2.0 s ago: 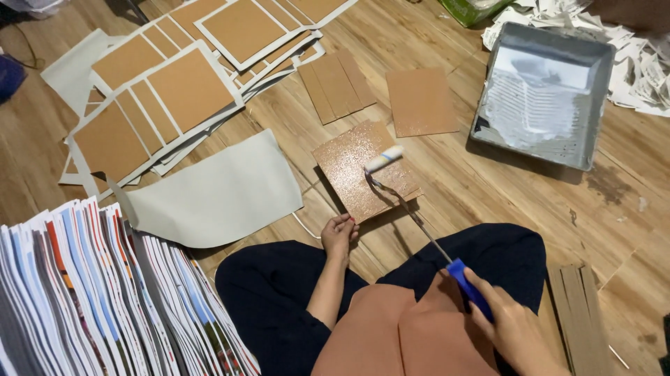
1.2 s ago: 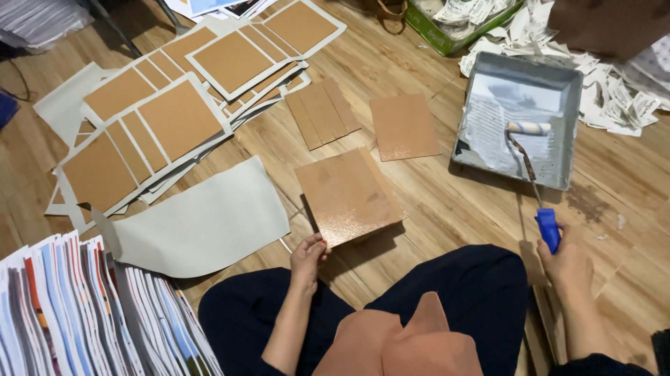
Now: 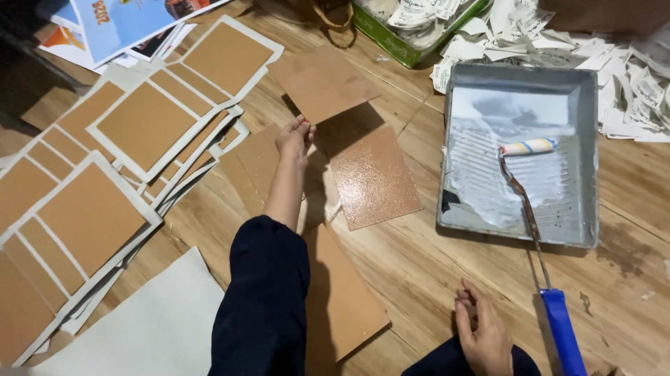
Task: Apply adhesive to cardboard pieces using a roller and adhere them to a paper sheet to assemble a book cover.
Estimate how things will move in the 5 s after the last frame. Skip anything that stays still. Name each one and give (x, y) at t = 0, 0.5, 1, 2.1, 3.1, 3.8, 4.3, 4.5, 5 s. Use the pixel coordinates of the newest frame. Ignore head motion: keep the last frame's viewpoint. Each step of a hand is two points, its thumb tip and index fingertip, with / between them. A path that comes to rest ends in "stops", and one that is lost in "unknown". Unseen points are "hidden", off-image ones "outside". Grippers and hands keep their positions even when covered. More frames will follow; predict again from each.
brown cardboard panel: (323, 82) (328, 105) stops
stack of cardboard panels: (340, 292) (340, 292) (316, 296) outside hidden hidden hidden (636, 293) (636, 293)
long pale grey paper sheet: (147, 332) (147, 332) (147, 332) hidden (160, 347) (148, 353) (197, 331) (263, 316) (285, 313)
left hand: (307, 124)/(303, 118) (267, 238)/(248, 228) (295, 331)/(283, 329) outside/(645, 303) outside outside outside outside (274, 353)/(263, 330)
right hand: (460, 307)/(466, 280) (427, 297)/(420, 288) (343, 310)/(358, 309) outside unknown

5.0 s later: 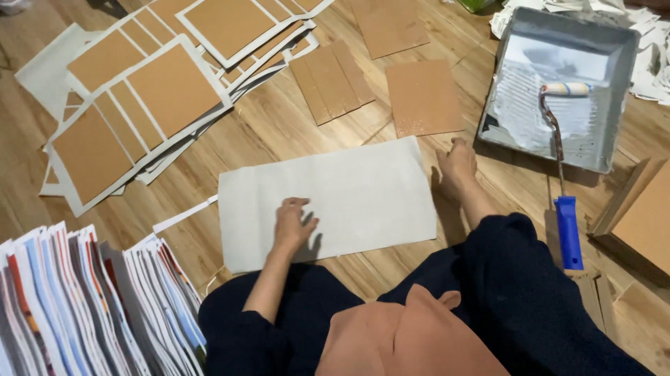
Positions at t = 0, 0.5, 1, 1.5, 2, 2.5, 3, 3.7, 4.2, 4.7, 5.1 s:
brown cardboard panel: (424, 98) (419, 94) (419, 78) (471, 63) (361, 105) (287, 165) (292, 148) (329, 190) (324, 186) stops
long pale grey paper sheet: (327, 204) (327, 204) (327, 204) (350, 191) (389, 171) stops
left hand: (312, 219)/(305, 201) (408, 124)/(390, 117) (403, 116)/(386, 114) (402, 205)/(384, 174) (340, 178)/(339, 175) (267, 171)/(273, 180) (269, 179)/(265, 180) (293, 202)/(291, 202) stops
right hand: (438, 152)/(455, 143) (456, 119)/(466, 119) (459, 101)/(460, 101) (516, 94)/(513, 91) (416, 132)/(413, 128) (307, 184)/(308, 188) (360, 152)/(362, 142) (367, 203)/(372, 197) (362, 199)/(367, 195) stops

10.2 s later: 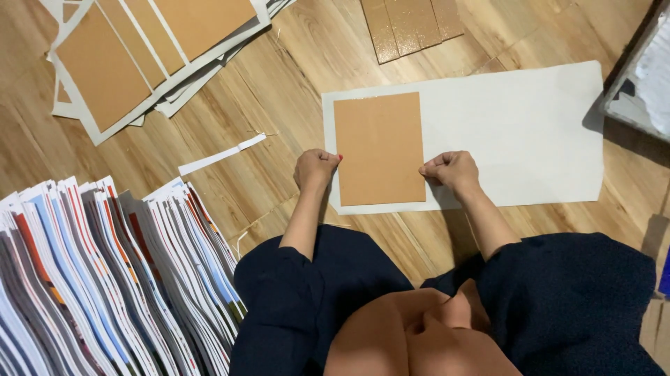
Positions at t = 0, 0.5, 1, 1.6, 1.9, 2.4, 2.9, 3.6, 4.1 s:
brown cardboard panel: (380, 149) (360, 158) (337, 164) stops
left hand: (337, 157)/(335, 161) (323, 169)/(315, 173) (301, 179)/(291, 181) (296, 182)/(284, 156) (301, 215)/(287, 149) (301, 214)/(289, 149) (301, 215)/(290, 148) (301, 214)/(287, 148) (361, 196)/(357, 153)
right hand: (425, 171)/(428, 168) (403, 175)/(409, 172) (381, 181)/(385, 178) (390, 183)/(389, 171) (397, 192)/(397, 180) (394, 202)/(389, 195) (393, 202)/(389, 195) (431, 170)/(443, 144) (451, 155)/(471, 130)

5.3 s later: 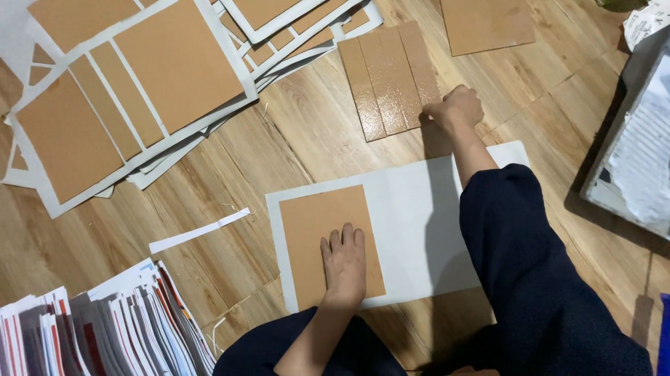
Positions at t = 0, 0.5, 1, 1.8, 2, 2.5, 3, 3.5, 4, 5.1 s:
narrow cardboard spine strip: (421, 68) (422, 70) (393, 193) (411, 249) (417, 240) (404, 252) (390, 259) (396, 253) (405, 254) (390, 243)
left hand: (350, 250)/(356, 242) (353, 258)/(356, 242) (407, 214)/(405, 216) (416, 255)/(410, 256) (410, 252)/(406, 252) (398, 265)/(394, 261) (399, 276)/(392, 271) (394, 267)/(381, 262) (393, 270)/(377, 249) (388, 296)/(377, 242)
right hand: (423, 115)/(441, 107) (439, 107)/(449, 108) (434, 238)/(432, 238) (432, 281)/(429, 284) (426, 286)/(432, 279) (419, 260)/(421, 257) (410, 251)/(412, 255) (411, 252)/(413, 250) (416, 257)/(419, 258) (407, 246)/(407, 248)

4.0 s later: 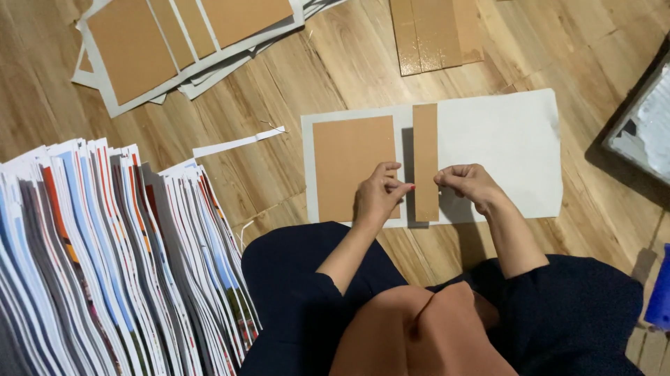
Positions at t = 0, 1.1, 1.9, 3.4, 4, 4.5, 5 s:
narrow cardboard spine strip: (426, 162) (411, 167) stops
left hand: (411, 187)/(399, 168) (402, 217)/(399, 166) (402, 217)/(399, 166) (402, 216)/(398, 165) (397, 201)/(397, 152) (399, 200)/(397, 145) (400, 217)/(378, 159)
right hand: (434, 179)/(437, 181) (426, 179)/(425, 181) (425, 180)/(428, 182) (422, 192)/(419, 156) (421, 194)/(416, 142) (420, 192)/(421, 143) (402, 222)/(422, 174)

